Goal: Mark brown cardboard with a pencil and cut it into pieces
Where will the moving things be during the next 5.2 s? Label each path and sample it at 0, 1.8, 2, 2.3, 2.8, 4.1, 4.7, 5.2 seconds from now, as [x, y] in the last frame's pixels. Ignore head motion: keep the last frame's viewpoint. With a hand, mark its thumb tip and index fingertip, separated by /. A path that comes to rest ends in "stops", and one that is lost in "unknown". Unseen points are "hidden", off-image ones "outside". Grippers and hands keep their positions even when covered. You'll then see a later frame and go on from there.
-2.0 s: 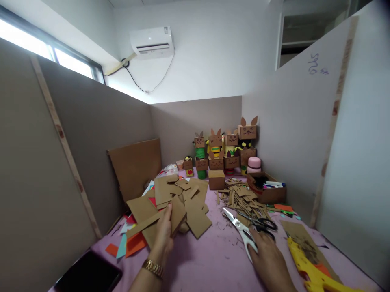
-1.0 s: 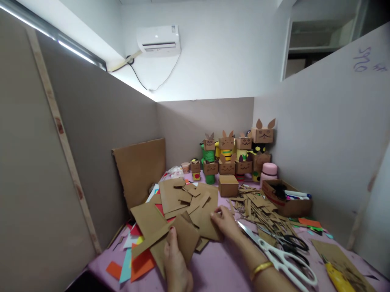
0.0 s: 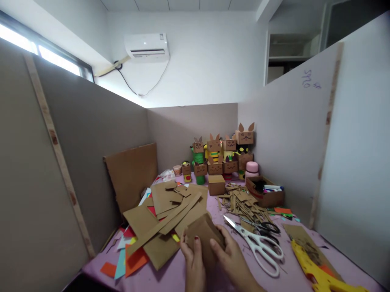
stack of brown cardboard squares: [202, 239] outside outside outside outside outside [235, 291] [242, 285]
left hand: [193, 233]/[184, 230] [217, 276]/[224, 272] [218, 271]/[225, 284] [217, 278]/[223, 280] outside outside/[230, 287] outside/[223, 271] outside/[222, 261]
right hand: [214, 240]/[212, 227] [247, 280]/[238, 285] [256, 278]/[237, 279] [248, 280]/[240, 286] outside/[233, 265] outside/[241, 270] outside/[240, 277] outside/[244, 267]

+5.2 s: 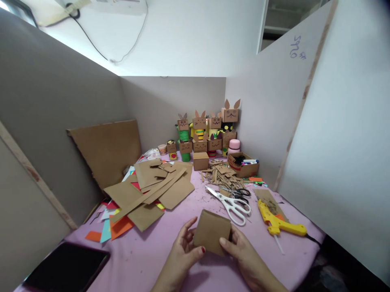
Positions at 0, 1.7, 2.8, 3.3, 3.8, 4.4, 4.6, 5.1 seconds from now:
stack of brown cardboard squares: [212, 233] [211, 247] [208, 245] [203, 238] [207, 240] [213, 245] [212, 242] [216, 245]
left hand: [204, 245]/[198, 219] [194, 236]/[200, 237] unknown
right hand: [221, 238]/[216, 221] [222, 233]/[213, 238] [215, 250]/[211, 236] [212, 231]/[216, 239] [217, 227]/[220, 235] [239, 209]/[236, 205] [221, 220]/[220, 227] [221, 216]/[210, 215]

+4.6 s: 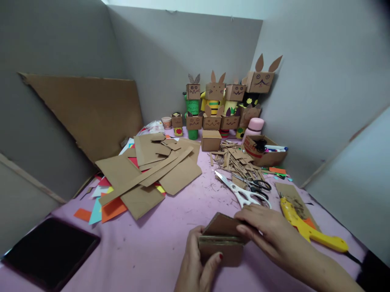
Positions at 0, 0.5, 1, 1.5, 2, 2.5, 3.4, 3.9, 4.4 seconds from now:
stack of brown cardboard squares: [221, 249] [225, 250] [224, 251] [222, 249] [229, 250] [225, 247] [220, 255] [221, 258] [220, 264]
left hand: [215, 249]/[207, 231] [219, 255]/[212, 236] [208, 244]/[208, 230] [212, 248]/[209, 226] [205, 238]/[204, 214] [207, 234]/[212, 221] [195, 234]/[205, 218] unknown
right hand: [238, 226]/[234, 231] [238, 221]/[221, 215] [243, 229]/[230, 226] [239, 227]/[233, 212] [252, 230]/[242, 206] [245, 229]/[233, 210] [238, 233]/[229, 217] [236, 232]/[219, 226] [233, 241]/[220, 231]

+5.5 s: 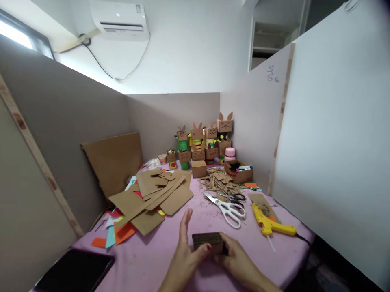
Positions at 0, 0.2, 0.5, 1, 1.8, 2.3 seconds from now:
stack of brown cardboard squares: [207, 244] [211, 245] [208, 245] [206, 248] [197, 212] [189, 212]
left hand: [207, 242]/[194, 214] [202, 232]/[206, 238] [195, 230]/[204, 230] unknown
right hand: [218, 261]/[207, 246] [214, 254]/[208, 235] [216, 225]/[208, 224] [214, 228]/[207, 230] [202, 212]/[197, 215] [200, 210]/[190, 213]

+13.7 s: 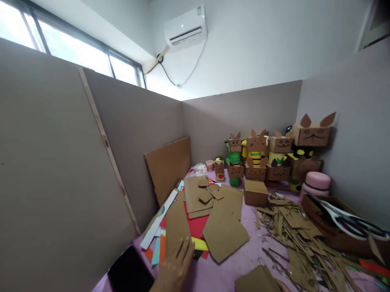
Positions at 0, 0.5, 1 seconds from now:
wide brown cardboard strip: [177, 225] [175, 192] [198, 195]
left hand: [178, 264]/[196, 244] [161, 226]/[175, 211] [218, 241]/[210, 218]

